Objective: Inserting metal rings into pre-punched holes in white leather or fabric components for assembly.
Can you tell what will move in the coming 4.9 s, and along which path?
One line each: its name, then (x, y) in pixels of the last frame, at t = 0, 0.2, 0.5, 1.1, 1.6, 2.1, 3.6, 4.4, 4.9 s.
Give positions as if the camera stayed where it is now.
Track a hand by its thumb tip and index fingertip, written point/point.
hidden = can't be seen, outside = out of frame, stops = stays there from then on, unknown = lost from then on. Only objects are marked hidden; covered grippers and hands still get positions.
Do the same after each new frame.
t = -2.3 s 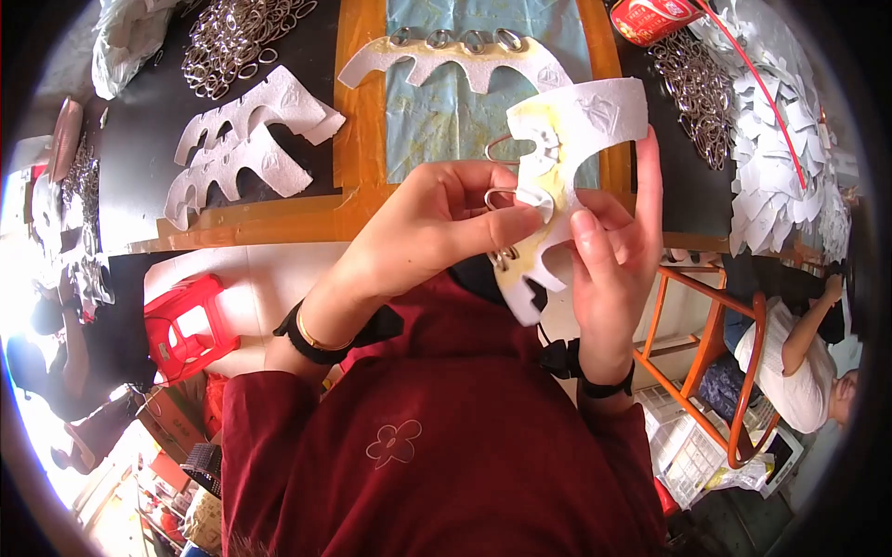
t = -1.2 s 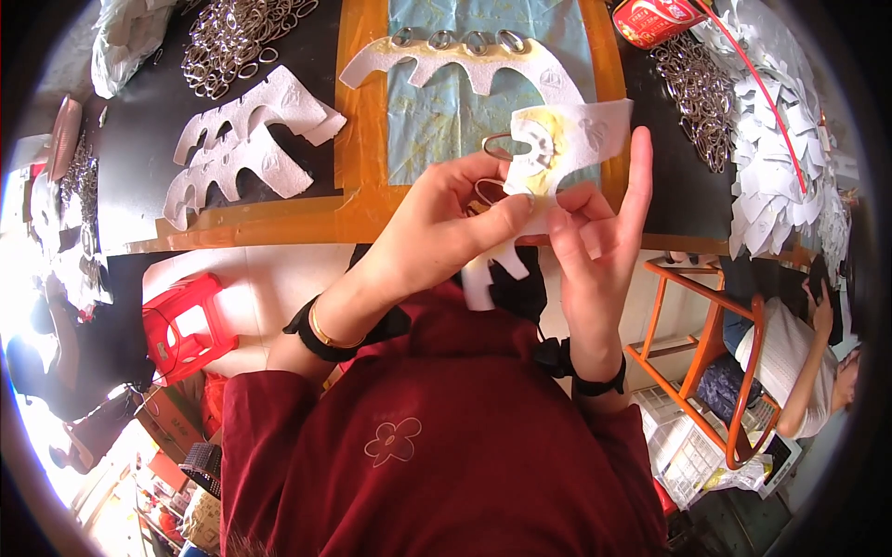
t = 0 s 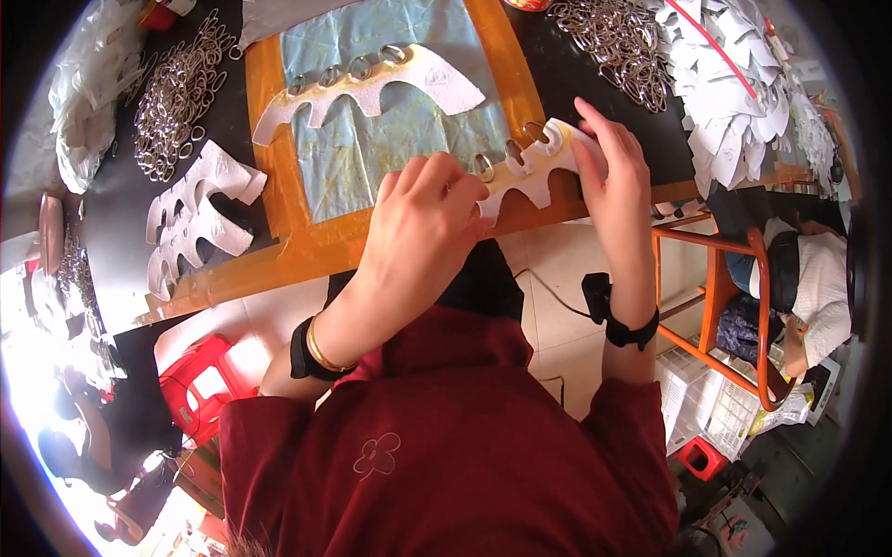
white scalloped leather piece with metal rings: (527, 173) (507, 203) (480, 243) (482, 247) (488, 246) (489, 262) (448, 247) (442, 256) (447, 260)
left hand: (479, 223)/(474, 195) (430, 205)/(433, 168) (477, 215)/(484, 196) (482, 224)/(481, 208) (479, 213)/(482, 206) (469, 247)/(472, 236) (444, 274)/(429, 253) (433, 264)/(431, 249) (446, 271)/(434, 253)
right hand: (583, 144)/(582, 104) (574, 213)/(583, 157) (542, 278)/(573, 218) (526, 248)/(549, 193) (525, 253)/(566, 198) (539, 251)/(598, 181) (465, 252)/(473, 229) (464, 249)/(480, 251) (472, 250)/(478, 142)

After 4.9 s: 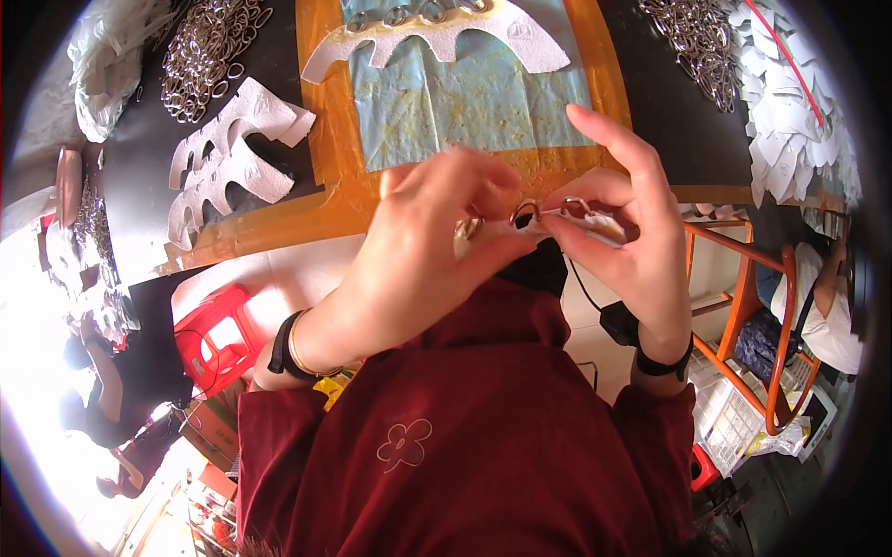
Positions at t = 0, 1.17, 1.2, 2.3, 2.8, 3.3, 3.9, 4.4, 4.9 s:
white scalloped leather piece with metal rings: (524, 228) (519, 189) (519, 191) (536, 280) (525, 225) (516, 189) outside outside outside
left hand: (519, 241)/(509, 219) (513, 203)/(509, 183) (511, 201)/(509, 180) (524, 266)/(531, 254) (509, 189)/(508, 188) (514, 152)/(515, 172) outside outside outside
right hand: (550, 221)/(575, 105) (551, 199)/(565, 186) (552, 200)/(569, 187) (567, 244)/(480, 133) (580, 185)/(537, 66) (566, 155)/(525, 54) outside (619, 63)/(598, 47) outside

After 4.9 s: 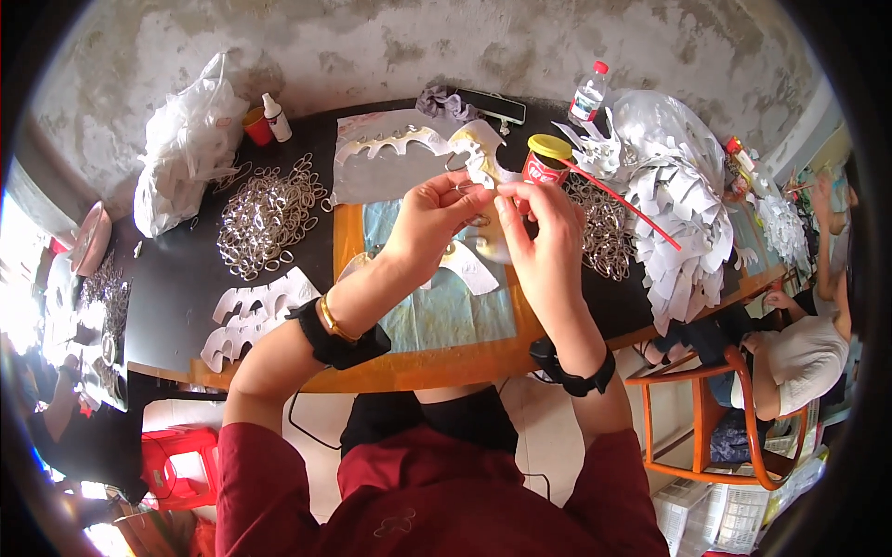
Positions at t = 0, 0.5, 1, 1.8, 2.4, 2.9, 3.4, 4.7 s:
white scalloped leather piece with metal rings: (486, 188) (477, 225) (483, 221) (479, 234) (480, 257) (489, 248) (487, 264) (495, 310)
left hand: (480, 192)/(480, 181) (475, 235)/(475, 222) (475, 246)/(478, 230) (471, 255)/(467, 239) (467, 239)/(480, 239) (478, 246)/(487, 249) (479, 259)/(478, 264) (431, 325)/(443, 271)
right hand: (500, 203)/(508, 194) (487, 228)/(496, 225) (492, 253)/(501, 245) (483, 255)/(496, 252) (519, 233)/(520, 221) (486, 264)/(527, 203) (494, 271)/(531, 195) (574, 366)/(613, 334)

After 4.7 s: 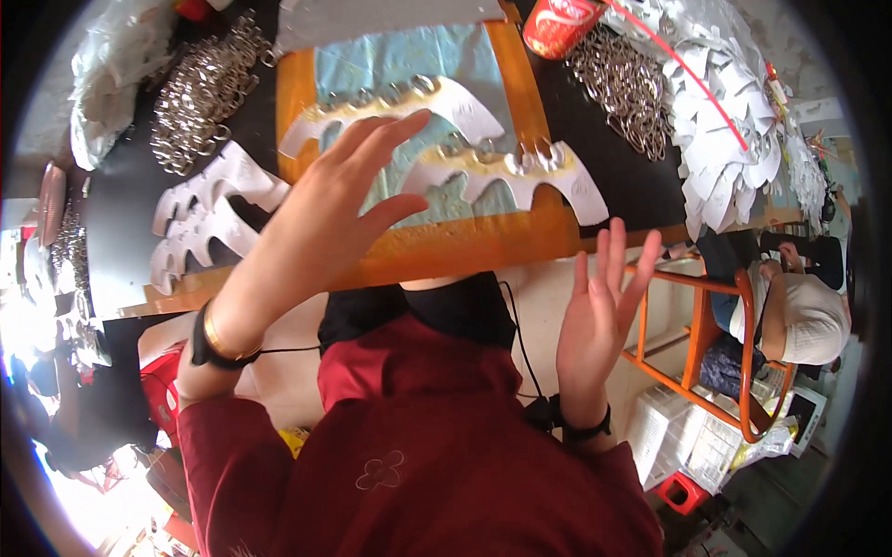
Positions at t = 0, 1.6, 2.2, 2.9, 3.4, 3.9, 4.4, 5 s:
white scalloped leather piece with metal rings: (507, 170) (507, 170) (490, 202) (490, 295) (482, 297) (473, 284) stops
left hand: (410, 201)/(425, 121) (459, 325)/(478, 331) (463, 317)/(483, 321) (517, 317)/(516, 289) (502, 311)/(508, 287) (500, 303)/(495, 270) (499, 315)/(496, 291) (455, 284)/(451, 264)
right hand: (605, 270)/(649, 233) (462, 235)/(464, 206) (568, 209)/(582, 165) (529, 311)/(542, 295) (528, 304)/(539, 297) (515, 298)/(545, 253) (515, 307)/(549, 282) (527, 275)/(525, 261)

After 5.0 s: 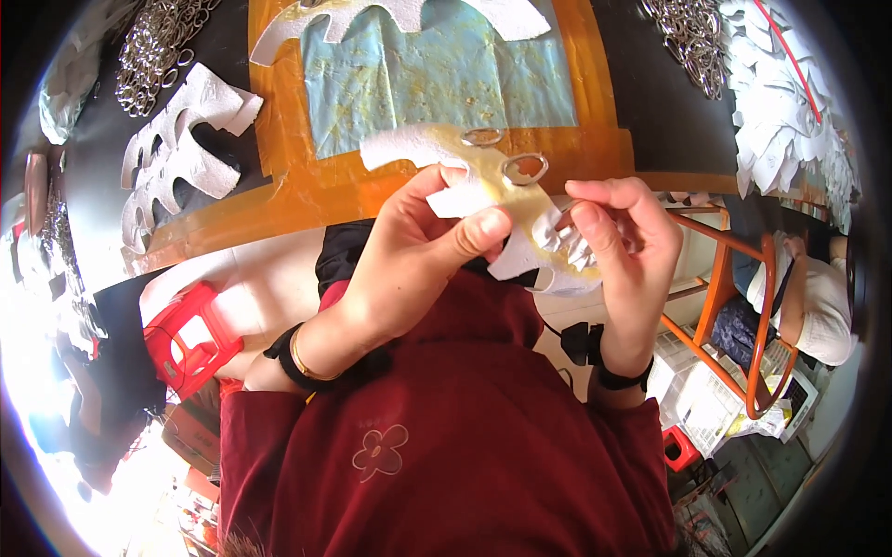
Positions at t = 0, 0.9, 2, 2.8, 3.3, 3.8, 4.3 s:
white scalloped leather piece with metal rings: (513, 203) (521, 209) (486, 168) (432, 134) (451, 135) (453, 143) (458, 143)
left hand: (487, 212)/(478, 184) (476, 224)/(486, 226) (484, 200)/(489, 187) (421, 154)/(396, 98) (427, 156)/(424, 91) (445, 160)/(427, 89) (448, 159)/(425, 81)
right hand: (576, 205)/(574, 187) (591, 204)/(590, 186) (535, 149)/(539, 139) (449, 112)/(455, 102) (460, 135)/(465, 123) (455, 123)/(470, 115) (470, 119)/(480, 114)

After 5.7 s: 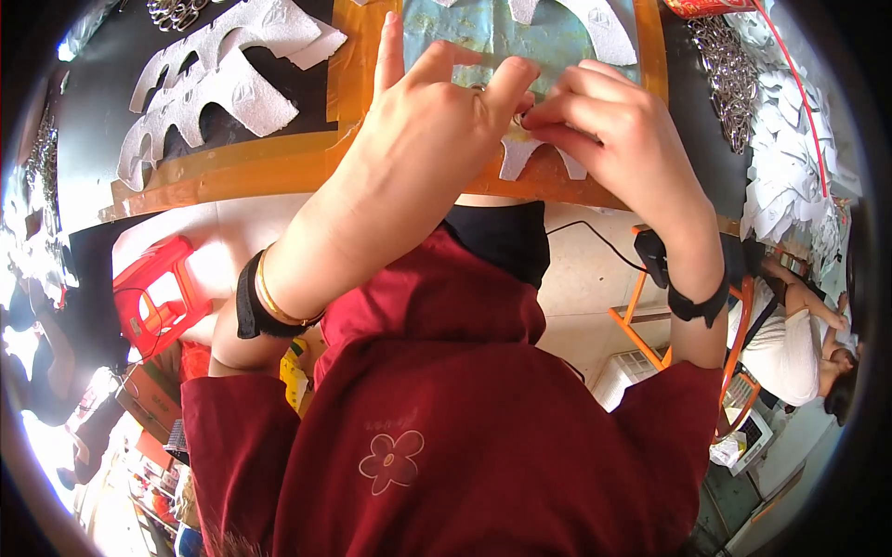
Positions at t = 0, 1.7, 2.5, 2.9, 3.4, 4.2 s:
white scalloped leather piece with metal rings: (527, 142) (550, 130) (544, 123) (532, 132) stops
left hand: (488, 123)/(523, 71) (517, 115)/(581, 108) (498, 122)/(521, 108) (493, 156)/(519, 103) (499, 153)/(518, 108) (458, 163)/(503, 150)
right hand: (546, 135)/(545, 120) (534, 177)/(528, 141) (528, 158)/(531, 146) (515, 137)/(538, 139) (532, 150)/(542, 141) (519, 155)/(531, 153)

